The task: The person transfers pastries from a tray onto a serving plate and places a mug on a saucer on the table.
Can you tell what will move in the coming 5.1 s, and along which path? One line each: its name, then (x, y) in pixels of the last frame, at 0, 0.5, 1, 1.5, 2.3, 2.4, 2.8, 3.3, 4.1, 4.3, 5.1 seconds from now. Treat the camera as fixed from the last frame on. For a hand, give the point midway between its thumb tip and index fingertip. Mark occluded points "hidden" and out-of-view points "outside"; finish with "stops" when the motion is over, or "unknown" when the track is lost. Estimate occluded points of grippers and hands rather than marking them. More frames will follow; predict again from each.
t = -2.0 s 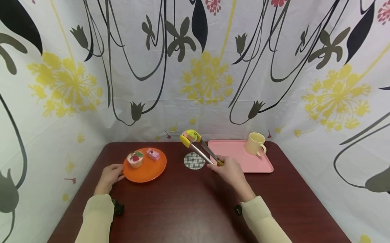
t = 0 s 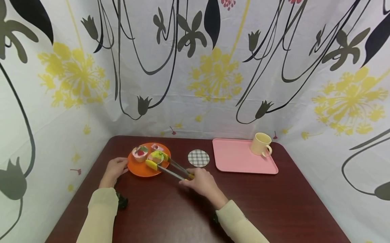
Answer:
metal tongs with yellow tips: (178, 175) (177, 176) (175, 176) (176, 177) (183, 175) (184, 175) (194, 179) (214, 182) (245, 189) (251, 195) (268, 197)
right hand: (186, 177) (184, 177) (183, 177) (184, 178) (194, 176) (195, 175) (205, 177) (226, 181) (258, 191) (267, 196) (285, 200)

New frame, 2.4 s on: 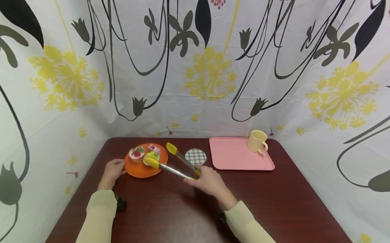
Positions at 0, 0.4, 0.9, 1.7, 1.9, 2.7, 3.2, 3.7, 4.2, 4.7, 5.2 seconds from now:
metal tongs with yellow tips: (180, 175) (190, 178) (211, 180) (242, 187) (248, 192) (264, 194) (263, 197) (262, 196) (262, 198) stops
right hand: (191, 175) (202, 176) (222, 179) (255, 188) (263, 193) (281, 196) (280, 197) (280, 199) (279, 201) stops

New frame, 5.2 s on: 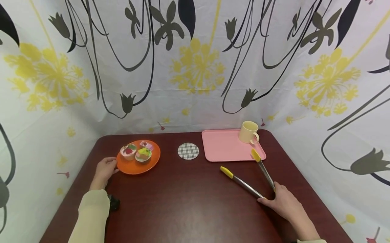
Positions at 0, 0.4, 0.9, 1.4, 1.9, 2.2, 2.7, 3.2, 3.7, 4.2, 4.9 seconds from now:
left hand: (118, 159) (118, 159) (117, 160) (109, 155) (131, 135) (162, 134) (176, 142) (181, 147) stops
right hand: (270, 191) (271, 192) (274, 183) (284, 168) (278, 145) (274, 135) (271, 134) (266, 136) (265, 137) (260, 138) (258, 137)

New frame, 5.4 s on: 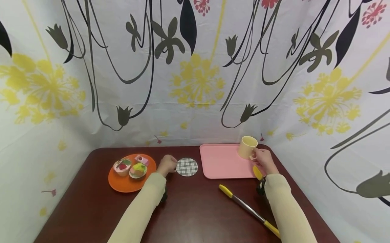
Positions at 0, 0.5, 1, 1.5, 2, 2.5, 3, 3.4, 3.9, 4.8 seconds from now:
pale yellow mug: (247, 147) (247, 148) (247, 148) (247, 147) (247, 147) (247, 146) (241, 142) (237, 142) (230, 142) (209, 148)
right hand: (257, 152) (255, 152) (255, 152) (256, 152) (255, 152) (255, 150) (250, 147) (246, 146) (241, 147) (221, 152)

